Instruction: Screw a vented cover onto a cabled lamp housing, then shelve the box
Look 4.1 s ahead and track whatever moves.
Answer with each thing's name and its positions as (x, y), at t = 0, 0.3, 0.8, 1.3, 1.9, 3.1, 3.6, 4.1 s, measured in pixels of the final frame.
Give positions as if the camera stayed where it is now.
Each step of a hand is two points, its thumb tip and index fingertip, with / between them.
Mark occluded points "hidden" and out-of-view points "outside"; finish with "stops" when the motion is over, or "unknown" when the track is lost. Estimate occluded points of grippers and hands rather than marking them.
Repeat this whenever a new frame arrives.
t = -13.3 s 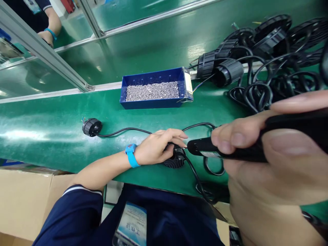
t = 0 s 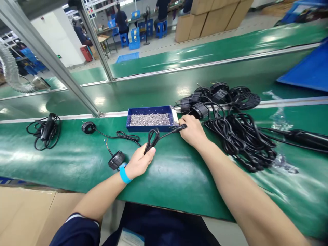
black cabled lamp housing with exposed wires: (116, 161) (115, 160) (115, 160) (111, 156) (114, 159) (107, 165) (115, 165) (114, 164)
thin black twist tie: hidden (169, 139) (162, 149) (153, 161) (153, 159) hidden (154, 158) hidden
left hand: (155, 148)/(150, 154) (165, 165)/(162, 154) (172, 177)/(158, 142) (158, 156)/(154, 158) (161, 171)/(158, 161) (162, 162)/(156, 150) (150, 152)/(158, 145) (148, 146)/(155, 141)
right hand: (179, 122)/(181, 124) (172, 135)/(168, 135) (155, 154)/(156, 152) (154, 162)/(160, 159) (159, 158)/(152, 158) (154, 159)/(159, 169) (156, 158)/(153, 157) (151, 159)/(154, 152)

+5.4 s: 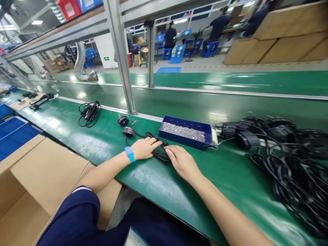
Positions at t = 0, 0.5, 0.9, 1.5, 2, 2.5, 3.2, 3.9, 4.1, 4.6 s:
black cabled lamp housing with vented cover: (124, 121) (140, 124) (143, 128) (290, 87) hidden hidden hidden hidden hidden hidden
black cabled lamp housing with exposed wires: (129, 132) (140, 133) (146, 140) (291, 63) hidden hidden hidden hidden hidden hidden
bunch of black cabled lamp housings: (282, 157) (282, 157) (282, 157) (282, 157) (282, 157) (285, 163) (324, 155) (304, 181) (299, 187) (296, 186)
left hand: (153, 153)/(161, 144) (162, 161)/(174, 156) (177, 159)/(177, 154) outside (284, 188)/(312, 176) (262, 170)/outside outside (290, 221)/outside outside outside
right hand: (165, 151)/(163, 147) (180, 164)/(175, 159) (237, 196)/(223, 184) unknown

